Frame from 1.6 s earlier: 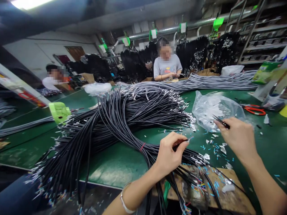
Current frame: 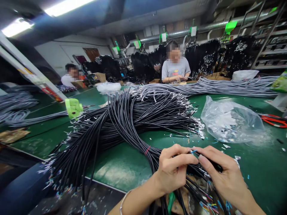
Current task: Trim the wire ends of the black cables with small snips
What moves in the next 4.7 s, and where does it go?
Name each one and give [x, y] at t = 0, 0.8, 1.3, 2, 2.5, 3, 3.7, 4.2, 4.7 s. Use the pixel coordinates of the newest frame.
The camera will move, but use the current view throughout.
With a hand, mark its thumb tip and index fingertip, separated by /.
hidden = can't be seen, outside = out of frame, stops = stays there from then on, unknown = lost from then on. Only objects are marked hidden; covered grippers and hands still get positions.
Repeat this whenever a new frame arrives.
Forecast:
small black snips: [210, 162] [212, 163] [213, 162] [214, 151] [214, 153] [222, 149] [232, 145] [219, 157] [217, 157]
left hand: [186, 157]/[198, 163] [189, 157]/[196, 153] [190, 150]/[191, 162] [194, 157]/[196, 157] [194, 153]/[195, 160] [197, 152]/[194, 166] [199, 152]/[197, 158] [197, 156]/[196, 156] [196, 155]/[195, 158]
right hand: [199, 158]/[192, 150] [200, 157]/[193, 151] [200, 156]/[195, 151] [201, 150]/[202, 154] [199, 151]/[202, 155] [208, 145]/[209, 148] [215, 137]/[213, 136] [204, 151]/[201, 151] [205, 152]/[201, 152]

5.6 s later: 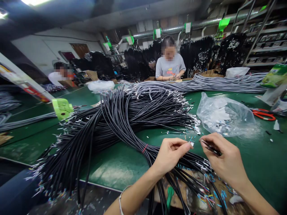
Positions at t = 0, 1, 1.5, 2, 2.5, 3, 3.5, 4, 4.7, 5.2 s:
small black snips: [212, 148] [217, 154] [211, 151] [210, 155] [211, 155] [213, 152] [210, 145] [212, 147] [220, 151] [218, 151]
black cable: [185, 145] [190, 148] [182, 148] [185, 147] [182, 147] [181, 146] [186, 149] stops
left hand: [195, 145]/[194, 150] [186, 150]/[193, 146] [186, 146]/[189, 146] [185, 148]/[189, 146] [186, 147]/[187, 146] [188, 146]/[189, 153] [192, 150]/[193, 151] [192, 150]/[194, 156] [192, 150]/[191, 154] [191, 149]/[191, 153]
right hand: [203, 147]/[200, 147] [198, 149]/[196, 155] [201, 148]/[196, 136] [197, 153]/[189, 144] [198, 151]/[192, 142] [199, 148]/[195, 142] [198, 148]/[197, 150] [206, 141]/[209, 146] [202, 146]/[201, 150] [201, 147]/[198, 149]

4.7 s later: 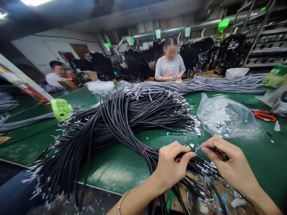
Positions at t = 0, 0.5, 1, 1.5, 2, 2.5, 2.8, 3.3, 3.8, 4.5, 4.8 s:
small black snips: [221, 153] [219, 153] [218, 153] [220, 153] [220, 158] [216, 159] [213, 161] [214, 153] [211, 153] [215, 157] [210, 151]
black cable: [185, 153] [185, 153] [185, 154] [184, 156] [185, 155] [184, 154] [184, 150] [189, 164] hidden hidden hidden
black cable: hidden hidden hidden hidden hidden hidden hidden hidden [192, 168] [186, 149] [184, 148]
left hand: [193, 152]/[192, 156] [192, 152]/[192, 155] [193, 152]/[193, 157] [193, 154]/[193, 160] [194, 155]/[193, 159] [193, 152]/[191, 158] [192, 149]/[192, 153] [195, 171]/[195, 168] [193, 173]/[193, 169] [187, 150]/[192, 151] [185, 149]/[189, 150]
right hand: [203, 149]/[202, 152] [201, 149]/[198, 151] [201, 150]/[197, 152] [202, 151]/[197, 151] [202, 154]/[199, 156] [201, 155]/[197, 152] [203, 156]/[197, 152] [208, 149]/[201, 145] [208, 151]/[199, 147] [200, 152]/[194, 147] [198, 149]/[194, 137]

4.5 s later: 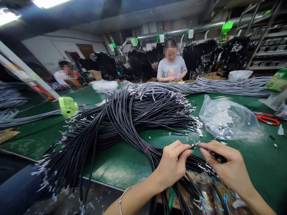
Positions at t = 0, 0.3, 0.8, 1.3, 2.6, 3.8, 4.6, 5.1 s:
small black snips: [217, 157] [212, 151] [212, 154] [212, 156] [219, 156] [211, 148] [213, 151] [214, 153]
left hand: [190, 150]/[194, 151] [188, 148]/[192, 150] [189, 150]/[194, 138] [190, 149]/[192, 150] [195, 153]/[193, 159] [203, 155]/[198, 159] [201, 155]/[202, 153] [197, 152]/[195, 153]
right hand: [203, 152]/[197, 146] [201, 148]/[197, 137] [200, 149]/[195, 143] [200, 150]/[195, 145] [201, 151]/[203, 158] [198, 147]/[198, 152] unknown

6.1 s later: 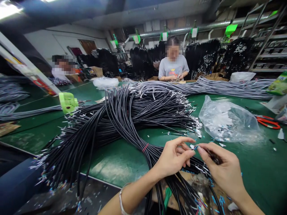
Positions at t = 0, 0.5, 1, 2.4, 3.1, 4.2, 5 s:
small black snips: [213, 156] [219, 150] [210, 155] [209, 158] [218, 154] [209, 152] [220, 156]
black cable: [189, 149] [189, 156] [186, 151] [183, 150] [187, 155] [186, 150] [186, 149]
left hand: [198, 153]/[195, 148] [192, 155]/[191, 158] [186, 151]/[192, 147] [188, 149]/[189, 160] [194, 157]/[191, 159] [191, 150]/[193, 160] [196, 151]/[195, 156]
right hand: [198, 151]/[195, 149] [200, 148]/[202, 160] [201, 152]/[195, 141] [199, 155]/[193, 147] [199, 153]/[201, 153] [200, 149]/[201, 152] [202, 149]/[200, 150]

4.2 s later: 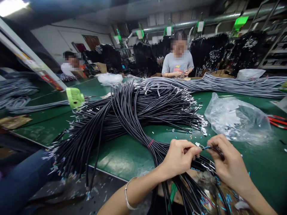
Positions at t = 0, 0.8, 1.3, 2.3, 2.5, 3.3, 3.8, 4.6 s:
small black snips: [217, 151] [230, 155] [228, 155] [226, 151] [222, 152] [219, 158] stops
black cable: [193, 148] [194, 147] [193, 147] [199, 151] [196, 148] [190, 147] [190, 148] [195, 147]
left hand: [199, 148]/[200, 158] [204, 149]/[203, 154] [204, 148]/[203, 154] [197, 151]/[202, 153] [193, 149]/[199, 150] [196, 147]/[195, 149] [195, 148]/[196, 150] [191, 148]/[197, 146]
right hand: [208, 147]/[209, 150] [211, 147]/[209, 149] [209, 148]/[206, 148] [206, 149]/[207, 155] [209, 147]/[206, 144] [206, 152]/[199, 145] stops

